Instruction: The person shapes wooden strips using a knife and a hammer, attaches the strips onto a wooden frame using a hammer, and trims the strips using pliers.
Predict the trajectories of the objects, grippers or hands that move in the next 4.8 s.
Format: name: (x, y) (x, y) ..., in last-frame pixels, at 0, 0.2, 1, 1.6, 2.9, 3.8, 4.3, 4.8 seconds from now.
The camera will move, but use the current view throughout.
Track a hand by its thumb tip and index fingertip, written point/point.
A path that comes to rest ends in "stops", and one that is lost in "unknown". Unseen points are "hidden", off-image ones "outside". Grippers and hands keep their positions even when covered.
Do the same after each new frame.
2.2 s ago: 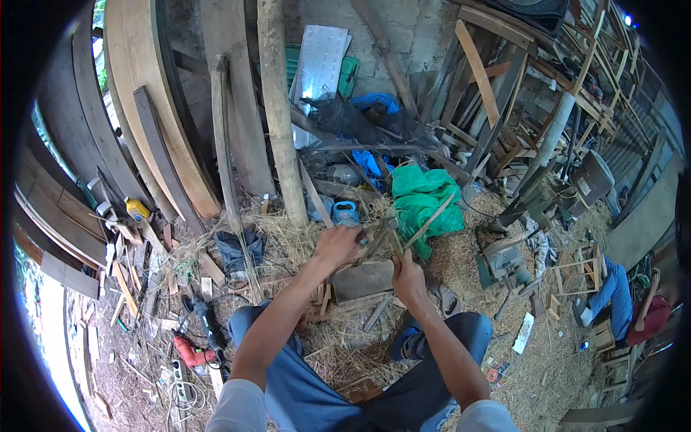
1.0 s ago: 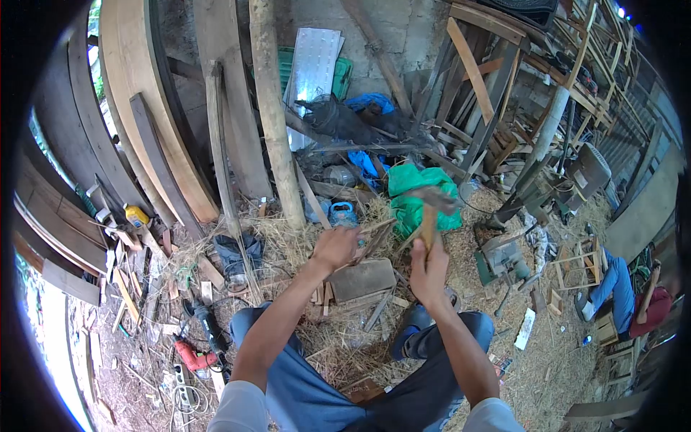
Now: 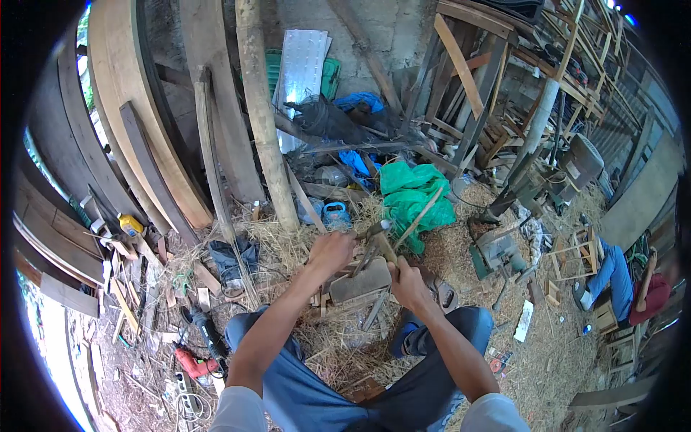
claw hammer with wooden handle: (385, 246) (399, 231) (397, 247) (440, 219) (403, 239) (453, 240) (397, 230) (361, 264)
slatted wooden frame: (366, 251) (369, 245) (375, 248) (375, 245) (344, 249) (417, 243) (375, 263) (357, 282)
left hand: (349, 246)/(353, 238) (352, 243)/(348, 242) (359, 246)/(355, 241) (359, 246)/(357, 241) (324, 211)/(326, 224) (407, 247)/(406, 232) (359, 235)/(366, 246) (329, 259)/(331, 267)
right hand: (392, 266)/(398, 266) (398, 252)/(404, 253) (399, 263)/(406, 262) (427, 235)/(431, 231) (387, 246)/(392, 247) (444, 222)/(447, 223) (392, 243)/(395, 247) (360, 279)/(362, 273)

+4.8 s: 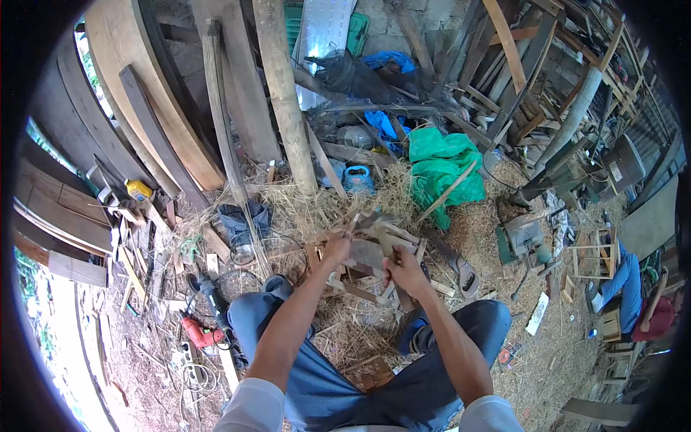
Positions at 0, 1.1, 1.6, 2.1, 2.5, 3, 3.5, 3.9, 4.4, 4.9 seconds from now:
claw hammer with wooden handle: (385, 243) (385, 244) (381, 235) (389, 196) (384, 209) (389, 215) (384, 239) (427, 200) (476, 201) (496, 204)
slatted wooden frame: (378, 259) (386, 254) (388, 251) (384, 250) (387, 250) (389, 250) (387, 251) (392, 246) (449, 251) (456, 233)
left hand: (349, 232)/(350, 240) (356, 235)/(351, 230) (350, 242)/(347, 229) (352, 240)/(348, 226) (353, 247)/(345, 231) (354, 244)/(348, 232) (354, 243)/(347, 235) (360, 231)/(351, 224) (442, 249)/(439, 240) (434, 229)/(418, 230)
right hand: (383, 261)/(386, 253) (389, 260)/(394, 260) (383, 252)/(388, 254) (383, 225)/(390, 232) (384, 233)/(390, 235) (388, 244)/(393, 239) (395, 266)/(396, 263) (424, 223)/(431, 224) (458, 216)/(464, 216) (481, 226)/(485, 223)

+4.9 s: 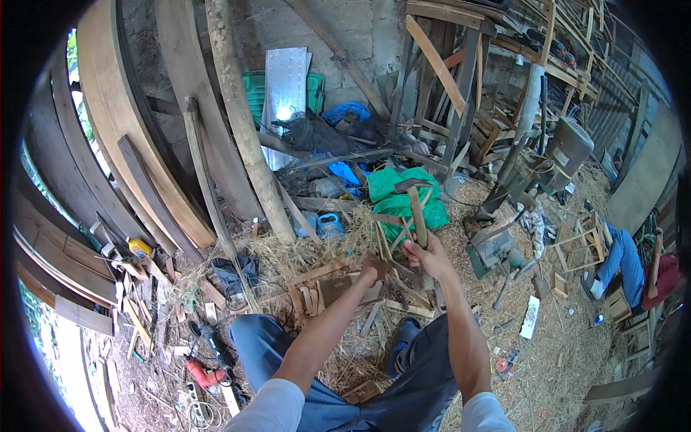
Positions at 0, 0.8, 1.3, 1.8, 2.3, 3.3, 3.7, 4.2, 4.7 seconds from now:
claw hammer with wooden handle: (419, 221) (429, 216) (452, 214) (441, 216) (435, 209) (399, 245) (382, 265) (390, 232) (392, 236)
slatted wooden frame: (399, 254) (405, 254) (415, 250) (395, 245) (388, 231) (345, 279) (345, 293) (345, 278) (336, 271)
short brown wooden strip: hidden (354, 243) (313, 231) (334, 224) hidden hidden hidden hidden hidden
left hand: (386, 255)/(374, 259) (346, 252)/(347, 251) (312, 223)/(321, 228) (333, 231)/(335, 231) (352, 200)/(365, 210) (353, 244)/(351, 234) (357, 257)/(347, 257) (348, 229)/(339, 241) (333, 208)/(326, 224)
right hand: (408, 242)/(413, 239) (421, 228)/(421, 221) (443, 223)/(442, 223) (433, 219)/(426, 226) (429, 206)/(425, 210) (390, 252)/(393, 258) (385, 278)/(390, 281) (388, 252)/(395, 254) (386, 248)/(388, 258)

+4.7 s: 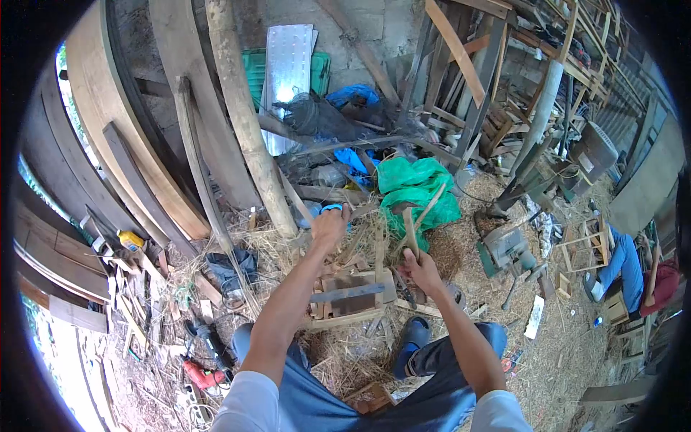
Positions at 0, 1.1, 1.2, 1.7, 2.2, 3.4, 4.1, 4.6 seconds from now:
claw hammer with wooden handle: (411, 238) (472, 205) (474, 206) (465, 200) (409, 244) (416, 223) (429, 206) (434, 212)
slatted wooden frame: (348, 275) (429, 227) (430, 230) (405, 231) (358, 229) (371, 216) (392, 207) (397, 217)
left hand: (346, 204)/(336, 222) (442, 254)/(423, 256) (445, 258)/(423, 259) (402, 264)/(388, 251) (365, 238)/(351, 244) (351, 210)/(349, 229) (388, 230)/(378, 229) (377, 214)/(367, 206)
right hand: (405, 252)/(406, 262) (460, 200)/(458, 208) (463, 200)/(461, 207) (456, 210)/(457, 212) (407, 266)/(414, 269) (403, 252)/(412, 239) (410, 214)/(417, 217) (425, 208)/(424, 210)

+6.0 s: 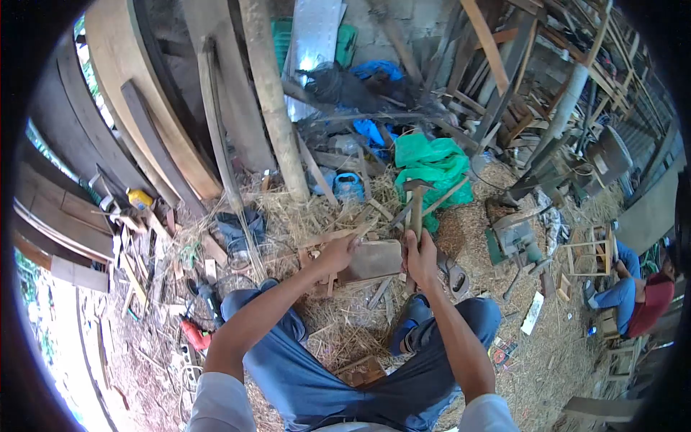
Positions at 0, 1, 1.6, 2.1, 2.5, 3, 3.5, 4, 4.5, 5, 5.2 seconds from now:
claw hammer with wooden handle: (416, 216) (376, 254) (376, 255) (377, 257) (414, 220) (422, 219) (398, 239) (419, 256) (432, 278) (443, 260) (443, 276)
pale flat wooden strip: (356, 235) (358, 250) (357, 250) (358, 250) (384, 223) (384, 233) (366, 260) (360, 266) (362, 261) (365, 257) (365, 257)
left hand: (357, 244)/(356, 242) (344, 259)/(346, 253) (345, 259)/(347, 252) (349, 257)/(347, 257) (371, 233)/(372, 235) (381, 232)/(381, 232) (365, 263)/(364, 261) (355, 249)/(349, 245) (429, 266)/(427, 270) (445, 260)/(446, 260) (426, 266)/(429, 263)
right hand: (407, 234)/(402, 240) (380, 266)/(385, 265) (382, 269)/(386, 268) (382, 269)/(387, 267) (398, 230)/(404, 229) (399, 225)/(414, 220) (395, 251)/(401, 250) (420, 266)/(422, 263) (427, 295)/(433, 285) (437, 275)/(443, 274) (437, 287)/(441, 278)

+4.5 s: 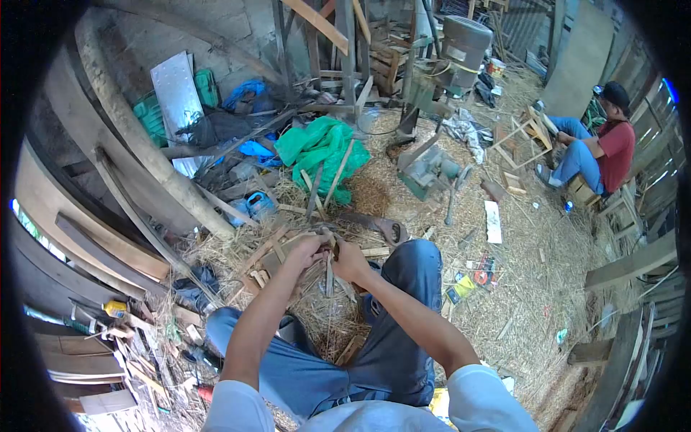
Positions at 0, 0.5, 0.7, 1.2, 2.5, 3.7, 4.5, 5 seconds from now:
claw hammer with wooden handle: (333, 243) (350, 226) (365, 242) (378, 271) (373, 261) stops
pale flat wooden strip: (282, 260) (280, 255) (280, 255) (280, 255) (280, 255) (293, 237) (273, 247) (295, 243)
metal pliers: (344, 244) (344, 244) (344, 244) (344, 244) (335, 232) (326, 220) (305, 253) (314, 223)
left hand: (329, 234)/(331, 238) (346, 222)/(349, 221) (340, 235)/(342, 232) (362, 258)/(364, 253) (301, 240)/(293, 236) (274, 253)/(274, 246) (270, 242)/(269, 239) (283, 252)/(283, 241)
right hand: (334, 259)/(338, 248) (346, 238)/(354, 234) (358, 248)/(360, 238) (367, 268)/(371, 263) (346, 228)/(343, 221) (320, 225)/(324, 222) (303, 258)/(300, 248) (323, 240)/(321, 237)

